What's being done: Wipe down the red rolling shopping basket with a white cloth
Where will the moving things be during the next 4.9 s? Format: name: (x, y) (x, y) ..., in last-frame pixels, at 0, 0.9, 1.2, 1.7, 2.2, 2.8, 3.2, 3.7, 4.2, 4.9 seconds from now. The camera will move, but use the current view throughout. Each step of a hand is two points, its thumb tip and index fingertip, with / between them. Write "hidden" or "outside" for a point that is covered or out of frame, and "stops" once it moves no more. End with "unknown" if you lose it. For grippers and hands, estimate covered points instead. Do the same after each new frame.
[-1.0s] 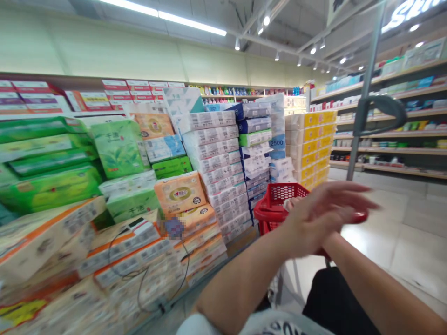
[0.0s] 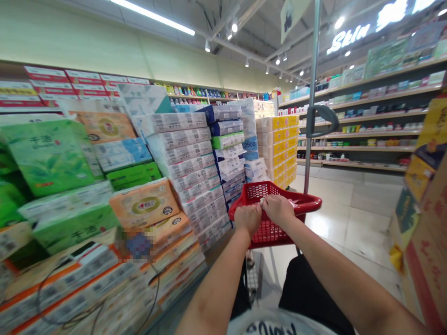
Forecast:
white cloth: (263, 202) (266, 214) (265, 203) (265, 208) (267, 207) (270, 202) (272, 201) (275, 201) (284, 201) (292, 208)
left hand: (259, 204)/(255, 213) (259, 210)/(258, 199) (260, 210)/(258, 199) (258, 210)/(257, 200) (258, 209)/(257, 200) (263, 205)/(261, 198) stops
right hand: (265, 201)/(266, 205) (270, 213)/(266, 202) (270, 205)/(267, 200) (270, 207)/(268, 202) (271, 207)/(269, 203) (272, 199)/(273, 201) (275, 201)/(274, 197) (277, 199)/(276, 200) (286, 198)/(284, 198) (294, 200)/(291, 201)

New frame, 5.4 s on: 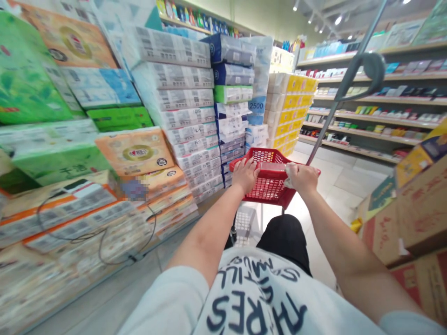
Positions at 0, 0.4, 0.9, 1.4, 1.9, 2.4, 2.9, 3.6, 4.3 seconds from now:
white cloth: (289, 175) (291, 175) (293, 175) (296, 177) (298, 177) (301, 176) (297, 178) (292, 176) (292, 175)
right hand: (293, 167)/(292, 172) (294, 168)/(292, 173) (298, 171)/(296, 171) (302, 172)/(300, 172) (304, 173)/(303, 174) (301, 169)/(300, 176) (294, 168)/(297, 174) (298, 172)/(295, 173) (295, 170)/(295, 177)

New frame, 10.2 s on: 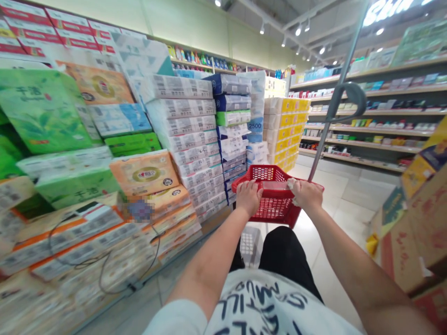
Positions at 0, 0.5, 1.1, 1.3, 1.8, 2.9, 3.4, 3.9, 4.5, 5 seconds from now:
white cloth: (292, 189) (281, 191) (283, 189) (282, 187) (272, 184) (267, 185) (277, 190) (268, 188) (260, 188) (263, 191)
left hand: (261, 189)/(259, 186) (262, 189)/(260, 185) (263, 189)/(260, 185) (263, 189)/(261, 185) (262, 189)/(259, 185) (260, 186)/(259, 177) (275, 188)/(274, 181) (271, 184)/(263, 180) (260, 185)/(261, 179) (262, 187)/(262, 182)
right hand: (295, 186)/(296, 189) (284, 190)/(287, 179) (285, 191)/(284, 182) (280, 180)/(280, 183) (274, 181)/(274, 183) (269, 182)/(268, 179) (288, 178)/(288, 178) (290, 177)/(294, 179) stops

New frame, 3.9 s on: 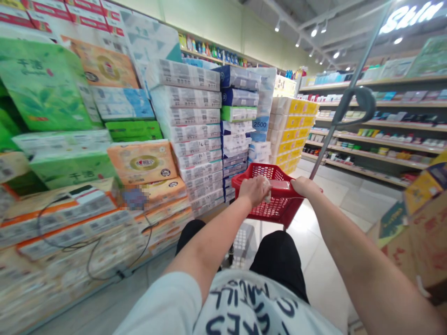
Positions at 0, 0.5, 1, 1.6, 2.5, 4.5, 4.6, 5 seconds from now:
white cloth: (267, 191) (259, 190) (262, 193) (261, 190) (259, 192) (260, 193) (260, 199) (258, 196)
left hand: (271, 187)/(262, 181) (259, 187)/(260, 180) (261, 189)/(261, 184) (263, 188)/(259, 185) (260, 186)/(257, 185) (262, 187)/(256, 188) (261, 187)/(256, 189) (259, 190)/(255, 190)

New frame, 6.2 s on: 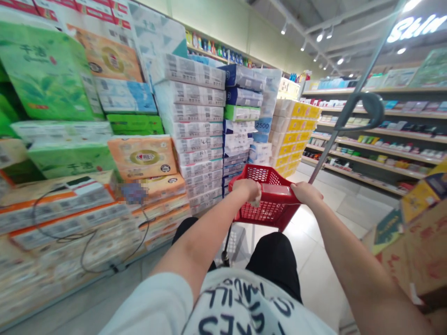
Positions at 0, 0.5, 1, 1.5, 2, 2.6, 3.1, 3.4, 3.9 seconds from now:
left hand: (256, 198)/(255, 194) (259, 189)/(255, 190) (257, 183)/(253, 187) (256, 186)/(252, 190) (256, 193)/(254, 191) (256, 186)/(252, 189) (261, 183)/(252, 190) (259, 188)/(254, 188) (260, 187)/(253, 192)
right hand: (293, 185)/(296, 189) (294, 185)/(295, 190) (293, 185)/(294, 189) (293, 185)/(294, 189) (293, 185)/(294, 189) (293, 185)/(294, 190) (293, 186)/(294, 190) (295, 185)/(295, 190) (296, 195)/(295, 197)

